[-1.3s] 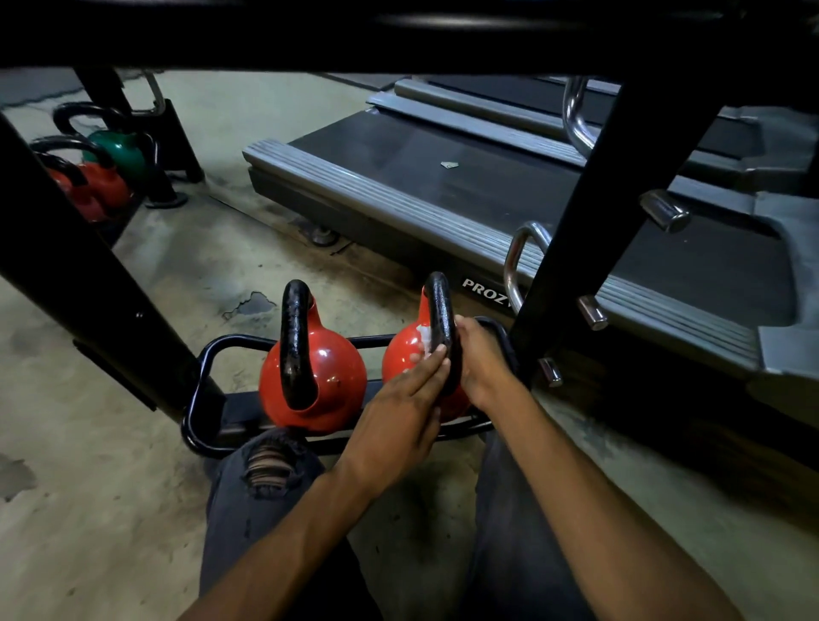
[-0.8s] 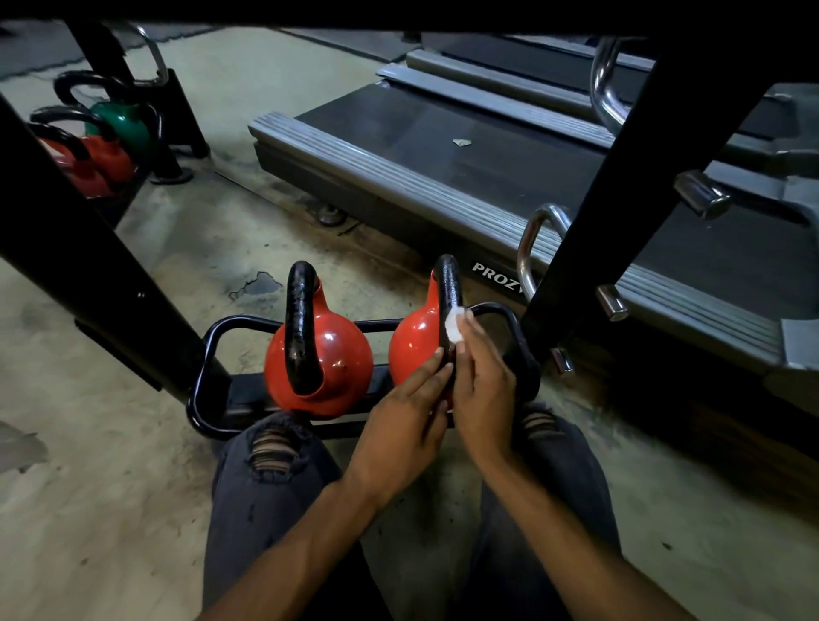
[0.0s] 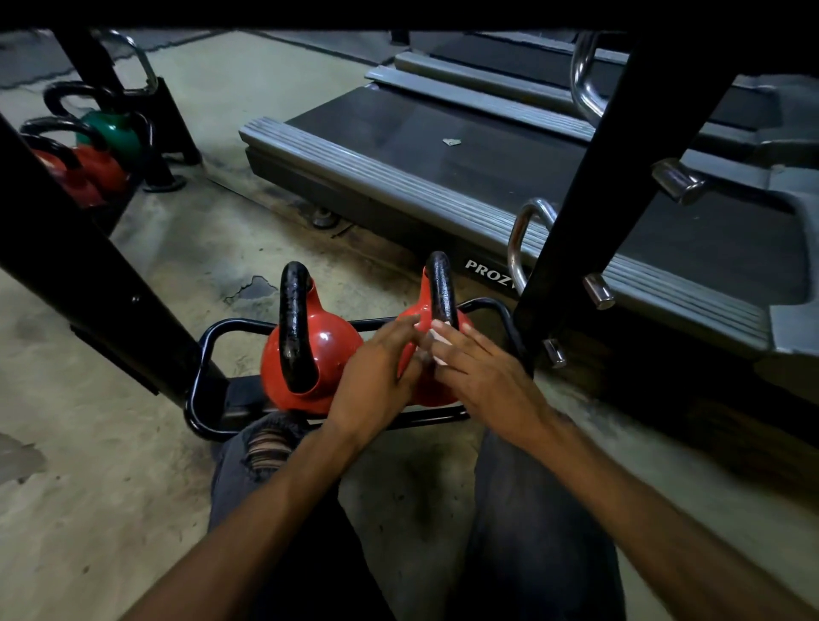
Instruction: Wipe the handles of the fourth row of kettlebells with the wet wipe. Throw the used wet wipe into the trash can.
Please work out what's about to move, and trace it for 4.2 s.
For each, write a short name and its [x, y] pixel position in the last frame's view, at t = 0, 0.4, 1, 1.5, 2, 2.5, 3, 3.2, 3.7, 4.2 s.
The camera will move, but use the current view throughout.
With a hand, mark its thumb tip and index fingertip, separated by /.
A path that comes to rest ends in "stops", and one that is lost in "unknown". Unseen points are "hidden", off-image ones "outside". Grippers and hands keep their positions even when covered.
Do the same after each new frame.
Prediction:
white wet wipe: [440, 343] [458, 293] [440, 304] [425, 314] [543, 339] hidden hidden hidden hidden outside
left hand: [425, 350]/[432, 334] [439, 345]/[447, 298] [441, 344]/[445, 296] [428, 352]/[438, 325] [534, 326]/[542, 312] unknown
right hand: [445, 370]/[428, 362] [454, 293]/[441, 301] [420, 257]/[431, 273] [426, 309]/[431, 318] [564, 303]/[542, 304] outside unknown

